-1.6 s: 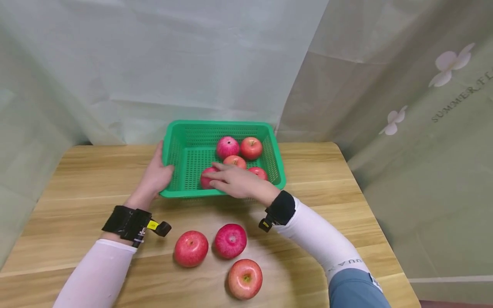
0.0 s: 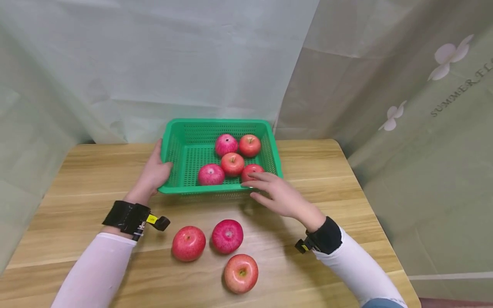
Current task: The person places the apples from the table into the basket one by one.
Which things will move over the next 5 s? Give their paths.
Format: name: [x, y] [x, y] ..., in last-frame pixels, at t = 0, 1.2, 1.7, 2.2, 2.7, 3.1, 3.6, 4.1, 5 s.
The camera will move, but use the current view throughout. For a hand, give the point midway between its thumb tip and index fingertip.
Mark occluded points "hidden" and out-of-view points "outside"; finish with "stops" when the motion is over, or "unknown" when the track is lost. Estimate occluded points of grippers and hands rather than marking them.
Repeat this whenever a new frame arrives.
orange-red apple: [241, 274] [241, 274] [240, 276] [240, 276] [241, 275] [243, 273] [248, 271] [252, 268] [249, 233]
right hand: [239, 192] [228, 281] [223, 283] [220, 285] [222, 283] [224, 281] [231, 278] [234, 273] [232, 240]

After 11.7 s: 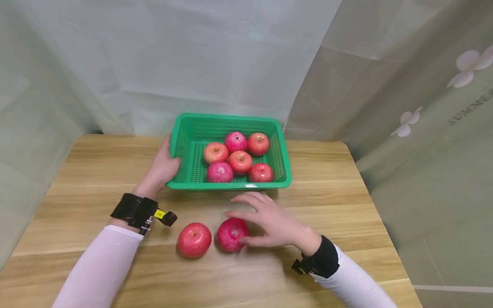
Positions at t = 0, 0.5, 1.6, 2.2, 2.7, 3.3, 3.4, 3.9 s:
dark pink-red apple: [233, 234] [233, 234] [231, 235] [232, 235] [233, 233] [239, 224] [239, 224] hidden
right hand: [225, 230] [219, 247] [214, 249] [215, 248] [215, 244] [221, 237] [221, 237] unknown

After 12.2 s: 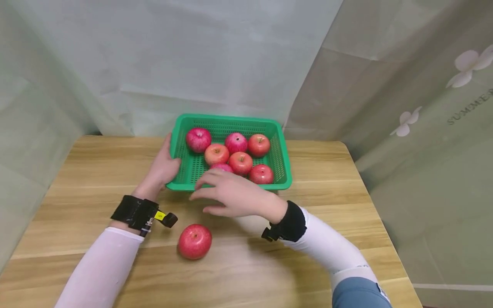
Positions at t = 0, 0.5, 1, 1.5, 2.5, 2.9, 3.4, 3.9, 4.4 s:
red apple: [195, 241] [195, 241] [195, 241] [194, 242] [196, 241] [198, 230] [197, 212] [197, 187] hidden
right hand: [189, 207] [183, 244] [179, 255] [179, 255] [181, 255] [182, 243] [183, 222] [180, 195] unknown

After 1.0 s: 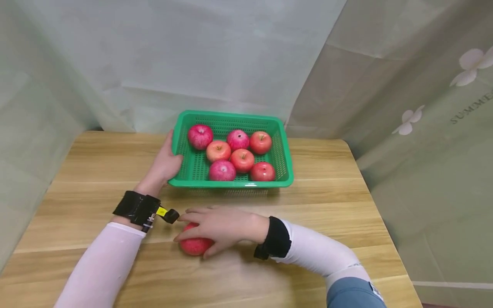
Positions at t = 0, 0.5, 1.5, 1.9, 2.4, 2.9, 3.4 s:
red apple: [196, 239] [196, 239] [198, 238] [200, 227] [200, 209] [199, 184] hidden
right hand: [181, 251] [181, 252] [183, 251] [184, 239] [185, 219] [182, 191] unknown

